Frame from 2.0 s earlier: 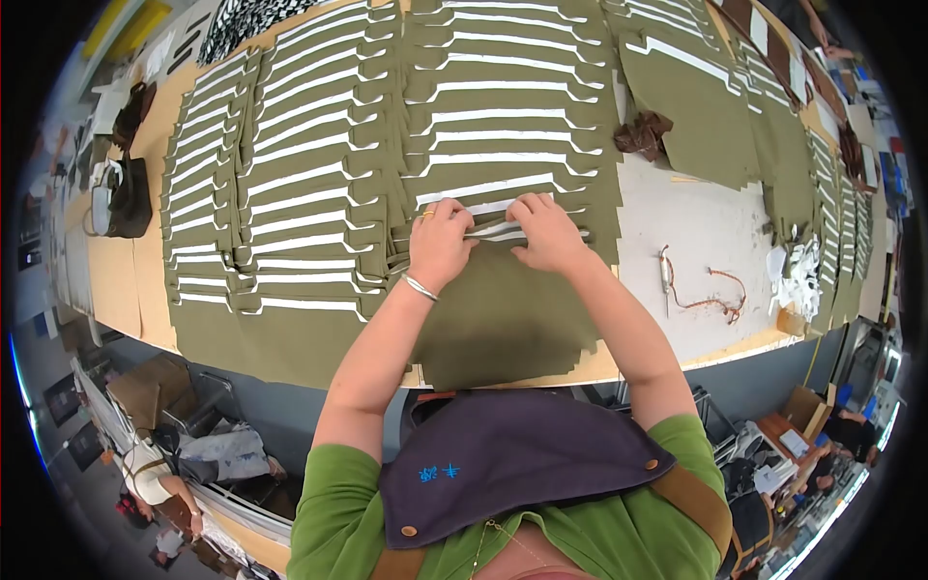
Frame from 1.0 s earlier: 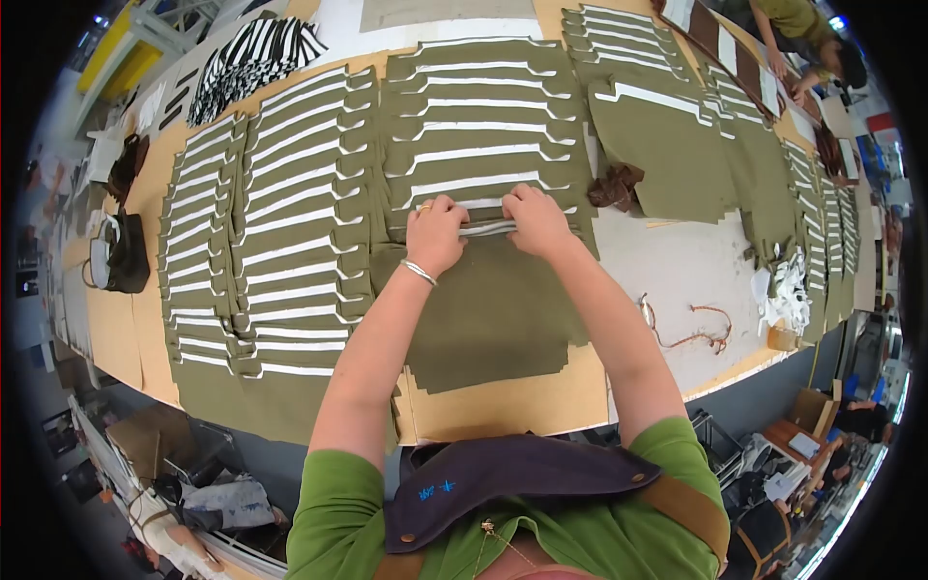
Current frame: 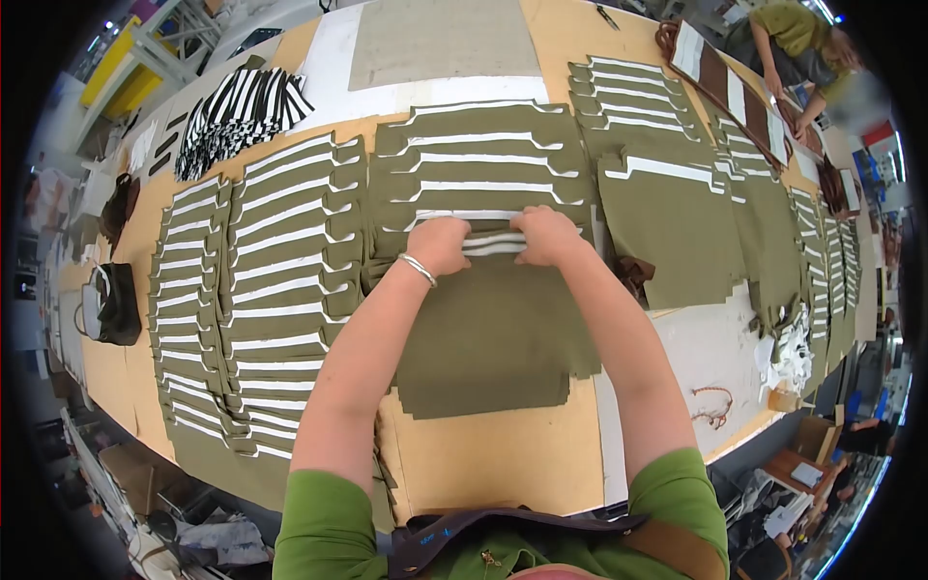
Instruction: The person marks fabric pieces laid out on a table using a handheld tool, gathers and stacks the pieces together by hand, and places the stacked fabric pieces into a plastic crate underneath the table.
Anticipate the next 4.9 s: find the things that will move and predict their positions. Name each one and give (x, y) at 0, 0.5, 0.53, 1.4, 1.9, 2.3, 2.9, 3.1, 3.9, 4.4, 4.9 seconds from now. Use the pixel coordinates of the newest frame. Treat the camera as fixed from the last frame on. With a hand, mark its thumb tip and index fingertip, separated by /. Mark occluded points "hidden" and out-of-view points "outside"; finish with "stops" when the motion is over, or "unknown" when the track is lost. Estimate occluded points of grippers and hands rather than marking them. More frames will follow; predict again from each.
stack of olive fabric pieces with white strips: (487, 319) (484, 264) (484, 264) (480, 227) (479, 219) (493, 246) (492, 425) stops
left hand: (466, 264)/(465, 236) (465, 195)/(468, 163) (465, 197)/(467, 166) (408, 162)/(372, 144) (413, 183)/(390, 165) (363, 265)/(325, 216) (410, 451)/(389, 425) (495, 430)/(508, 403) (558, 382)/(577, 358) (560, 340)/(584, 312) (559, 339)/(579, 314)
right hand: (524, 260)/(519, 237) (525, 199)/(523, 167) (524, 198)/(523, 168) (536, 158)/(574, 132) (545, 179)/(563, 147) (625, 294)/(647, 217) (593, 449)/(611, 415) (596, 410)/(602, 389) (584, 385)/(586, 370) (591, 333)/(595, 319) (588, 337)/(589, 323)

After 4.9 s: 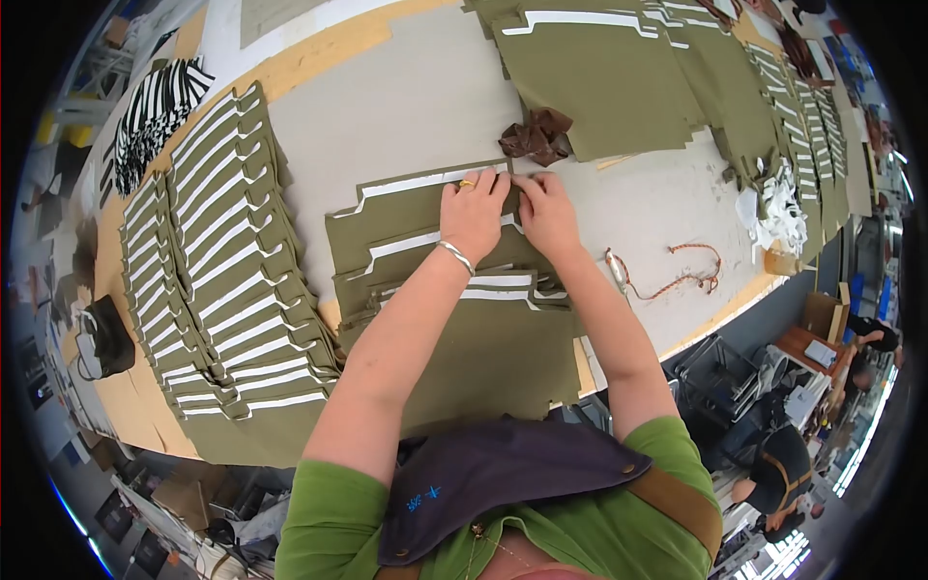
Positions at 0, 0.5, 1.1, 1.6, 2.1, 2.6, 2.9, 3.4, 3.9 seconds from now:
left hand: (489, 207)/(504, 176) (480, 207)/(490, 180) (349, 244)/(343, 213) (348, 245)/(342, 213) (346, 305)/(351, 277) (339, 300)/(337, 274) (410, 318)/(408, 285) (423, 316)/(418, 292) (407, 276)/(420, 265)
right hand: (524, 200)/(520, 184) (529, 199)/(535, 174) (375, 215)/(356, 207) (390, 214)/(366, 208) (403, 268)/(368, 268) (420, 283)/(412, 259) (464, 316)/(456, 272) (486, 311)/(474, 286) (472, 259)/(449, 234)

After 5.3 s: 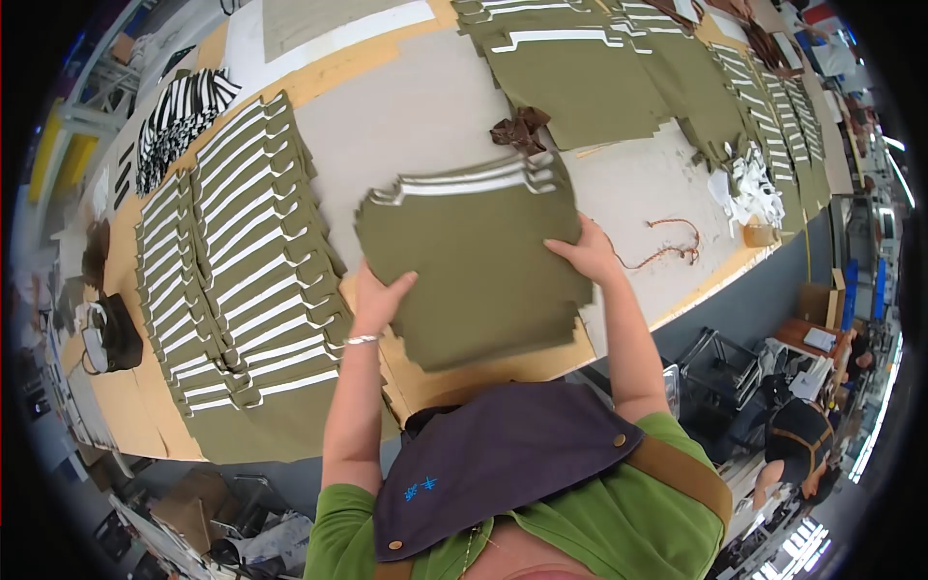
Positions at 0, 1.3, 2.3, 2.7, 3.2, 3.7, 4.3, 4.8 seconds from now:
stack of olive fabric pieces with white strips: (476, 261) (499, 273) stops
white-handled awl with orange cord: hidden (656, 304) (419, 507) (533, 550) (560, 553) (515, 539) (474, 525) (445, 466)
left hand: (414, 276)/(391, 249) (325, 393)/(311, 370) (373, 530)/(358, 510) (484, 575)/(479, 569) outside/(491, 563) (462, 579)/(466, 539) (430, 550)/(443, 519) (418, 543)/(413, 543)
right hand: (550, 240)/(559, 216) (651, 305)/(632, 294) (376, 497)/(405, 508) (502, 546)/(524, 556) (528, 553)/(550, 557) (482, 535)/(504, 542) (455, 517)/(471, 528) (421, 464)/(441, 466)

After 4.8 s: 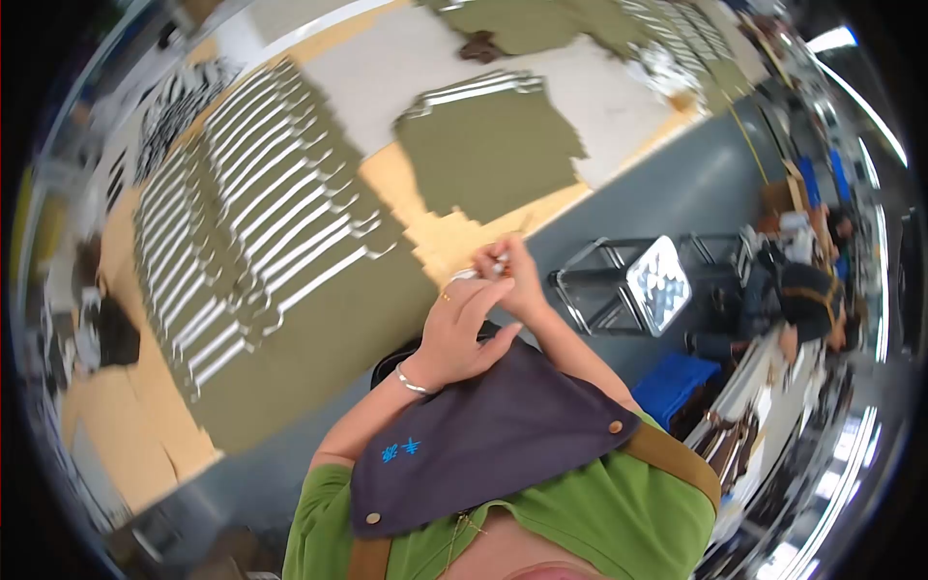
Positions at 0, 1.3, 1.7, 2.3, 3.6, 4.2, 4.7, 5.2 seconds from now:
white-handled awl with orange cord: (500, 262) (391, 293) (383, 268) (374, 270) (357, 232) (360, 230) (352, 216) (343, 193)
left hand: (508, 319)/(504, 285) (363, 278)/(364, 251) (345, 262)/(346, 239) (344, 255)/(349, 229) (328, 230)/(330, 206) (325, 228)/(327, 205) (320, 211)/(322, 187) (312, 200)/(315, 172)
right hand: (475, 265)/(497, 253) (382, 282)/(374, 278) (370, 257)/(364, 250) (365, 262)/(356, 251) (346, 225)/(338, 218) (345, 227)/(336, 219) (341, 213)/(331, 206) (332, 190)/(323, 181)

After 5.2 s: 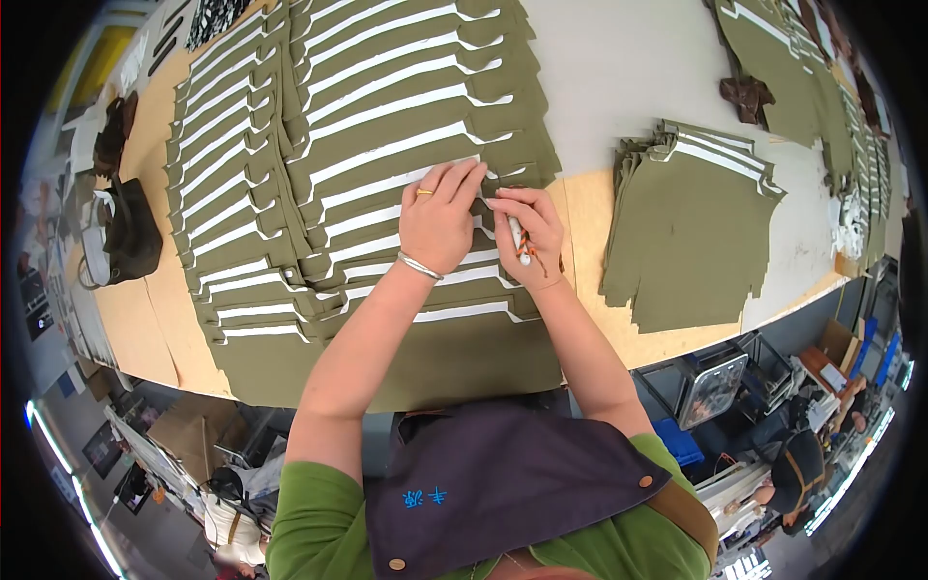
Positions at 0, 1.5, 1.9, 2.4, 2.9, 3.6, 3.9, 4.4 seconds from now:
white-handled awl with orange cord: (518, 238) (529, 193) (500, 159) (508, 160) (482, 129) (487, 95) (502, 88) (478, 63)
left hand: (460, 208)/(481, 168) (448, 164)/(471, 120) (451, 137)/(468, 94) (447, 131)/(461, 84) (445, 100)/(460, 65) (443, 74)/(458, 40) (440, 72)/(449, 38) (446, 45)/(455, 13)
right hand: (500, 214)/(494, 203) (500, 165)/(499, 152) (486, 140)/(478, 121) (483, 140)/(475, 124) (467, 114)/(459, 95) (471, 79)/(462, 66) (478, 67)/(470, 56) (465, 47)/(456, 36)

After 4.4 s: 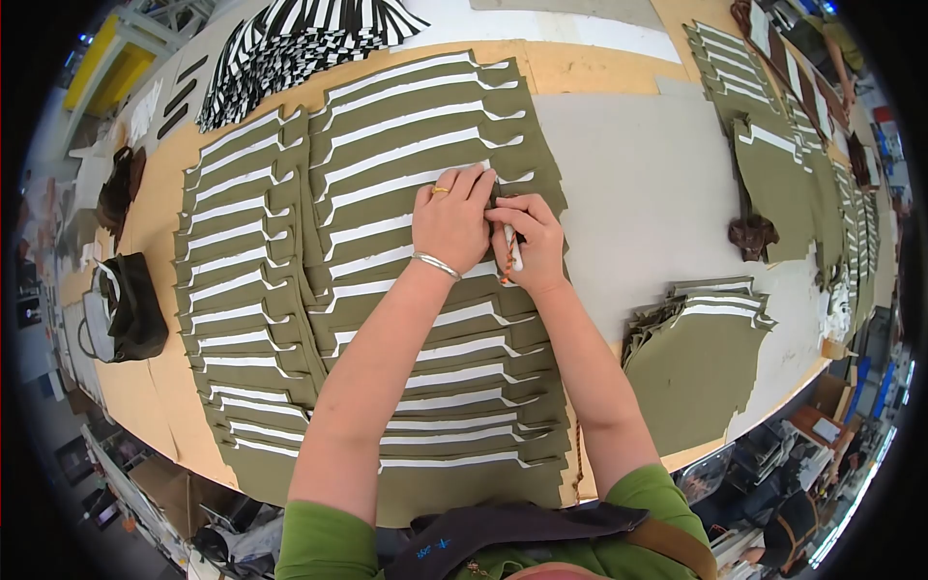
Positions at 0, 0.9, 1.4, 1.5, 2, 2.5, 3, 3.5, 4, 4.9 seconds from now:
white-handled awl with orange cord: (512, 245) (509, 197) (537, 175) (531, 157) (520, 161) (525, 119) (516, 120) (526, 95) (502, 97) (496, 105)
left hand: (478, 212)/(490, 176) (466, 183)/(480, 145) (460, 170)/(473, 133) (464, 150)/(477, 116) (469, 144)/(486, 113) (458, 116)/(474, 85) (466, 113)/(477, 86) (456, 103)/(470, 68) (463, 103)/(471, 68) (466, 96)/(470, 66)
right hand: (499, 221)/(492, 213) (494, 177)/(483, 167) (513, 155)/(506, 140) (509, 142)/(504, 127) (500, 146)/(491, 133) (504, 103)/(498, 91) (497, 106)/(493, 94) (499, 84)/(496, 71) (482, 87)/(476, 77) (482, 95)/(476, 87)

